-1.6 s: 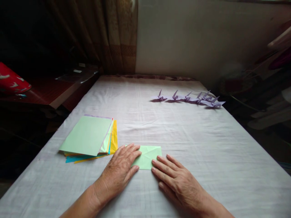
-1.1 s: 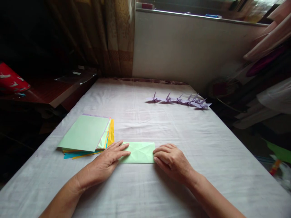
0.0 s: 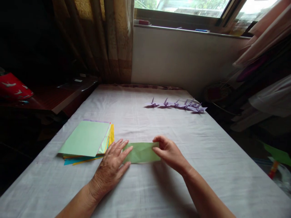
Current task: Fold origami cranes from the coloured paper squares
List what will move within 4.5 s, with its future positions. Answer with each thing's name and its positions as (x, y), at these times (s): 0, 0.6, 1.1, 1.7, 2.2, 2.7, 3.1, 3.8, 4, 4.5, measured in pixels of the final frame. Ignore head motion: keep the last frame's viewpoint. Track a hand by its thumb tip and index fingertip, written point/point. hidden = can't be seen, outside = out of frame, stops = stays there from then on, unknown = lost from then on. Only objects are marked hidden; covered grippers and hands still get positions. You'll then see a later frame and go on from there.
light green folded paper: (141, 153) (142, 151) (141, 150) (141, 146) (140, 147) stops
left hand: (126, 159)/(133, 148) (132, 162)/(142, 157) (133, 158)/(136, 157) (145, 165)/(147, 150) (145, 166)/(146, 151) (145, 166)/(146, 152) (145, 166)/(146, 151) (133, 172)/(139, 157) (134, 172)/(139, 158) (137, 165)/(137, 162)
right hand: (158, 145)/(156, 143) (143, 167)/(138, 167) (151, 156)/(148, 157) (150, 146)/(149, 144) (150, 146)/(148, 145) (148, 148)/(145, 143) (148, 149)/(145, 141) (143, 152)/(145, 142) (145, 152)/(146, 142) (149, 152)/(146, 143)

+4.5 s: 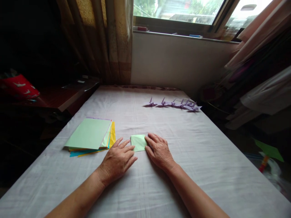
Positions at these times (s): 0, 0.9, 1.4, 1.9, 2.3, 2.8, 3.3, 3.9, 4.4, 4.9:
light green folded paper: (139, 143) (142, 140) (145, 148) (144, 145) (144, 144) (145, 143) (144, 144) (142, 144) (142, 144) (144, 130)
left hand: (136, 156)/(136, 154) (133, 150)/(137, 144) (135, 158)/(137, 157) (134, 155)/(133, 156) (133, 151)/(135, 145) (138, 162)/(141, 152) (137, 168)/(142, 153) (131, 167)/(132, 152) (134, 157)/(133, 139) (113, 112)/(108, 108)
right hand: (147, 146)/(145, 138) (150, 148)/(148, 149) (149, 156)/(147, 155) (148, 155)/(147, 156) (147, 149)/(148, 151) (146, 150)/(147, 151) (146, 151)/(147, 150) (147, 150)/(148, 150) (150, 144)/(149, 147) (159, 121)/(163, 116)

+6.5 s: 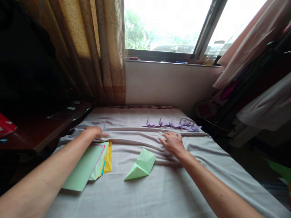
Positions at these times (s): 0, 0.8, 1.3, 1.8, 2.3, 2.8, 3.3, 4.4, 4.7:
white tablecloth: (139, 150) (137, 145) (138, 146) (139, 150) (138, 149) (138, 150) (137, 158) stops
left hand: (110, 135)/(103, 133) (115, 118)/(113, 116) (114, 131)/(114, 124) (130, 170)/(130, 154) (121, 172)/(124, 155) unknown
right hand: (160, 136)/(161, 135) (146, 114)/(149, 116) (156, 124)/(155, 120) (190, 152)/(188, 146) (171, 115)/(172, 115) (166, 113)/(168, 115) (176, 110)/(175, 110) (157, 171)/(152, 159) (156, 173)/(152, 161)

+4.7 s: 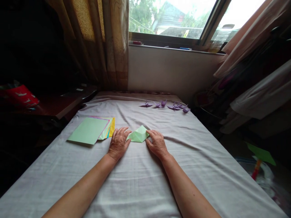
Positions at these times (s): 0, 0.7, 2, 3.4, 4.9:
light green folded paper: (138, 135) (138, 140) (135, 145) stops
left hand: (128, 139)/(131, 133) (130, 138)/(132, 136) (129, 144)/(132, 140) (130, 143)/(132, 138) (130, 142)/(132, 138)
right hand: (147, 139)/(145, 131) (145, 137)/(143, 136) (171, 111)/(172, 107) (163, 106)/(162, 104) (170, 102)/(170, 99)

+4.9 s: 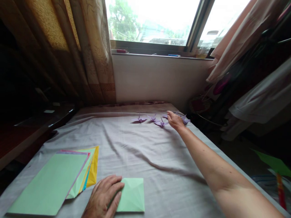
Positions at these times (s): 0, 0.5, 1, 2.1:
right hand: (168, 116)/(167, 112) (150, 111)/(152, 111) (158, 119)/(164, 119) (177, 121)/(178, 121)

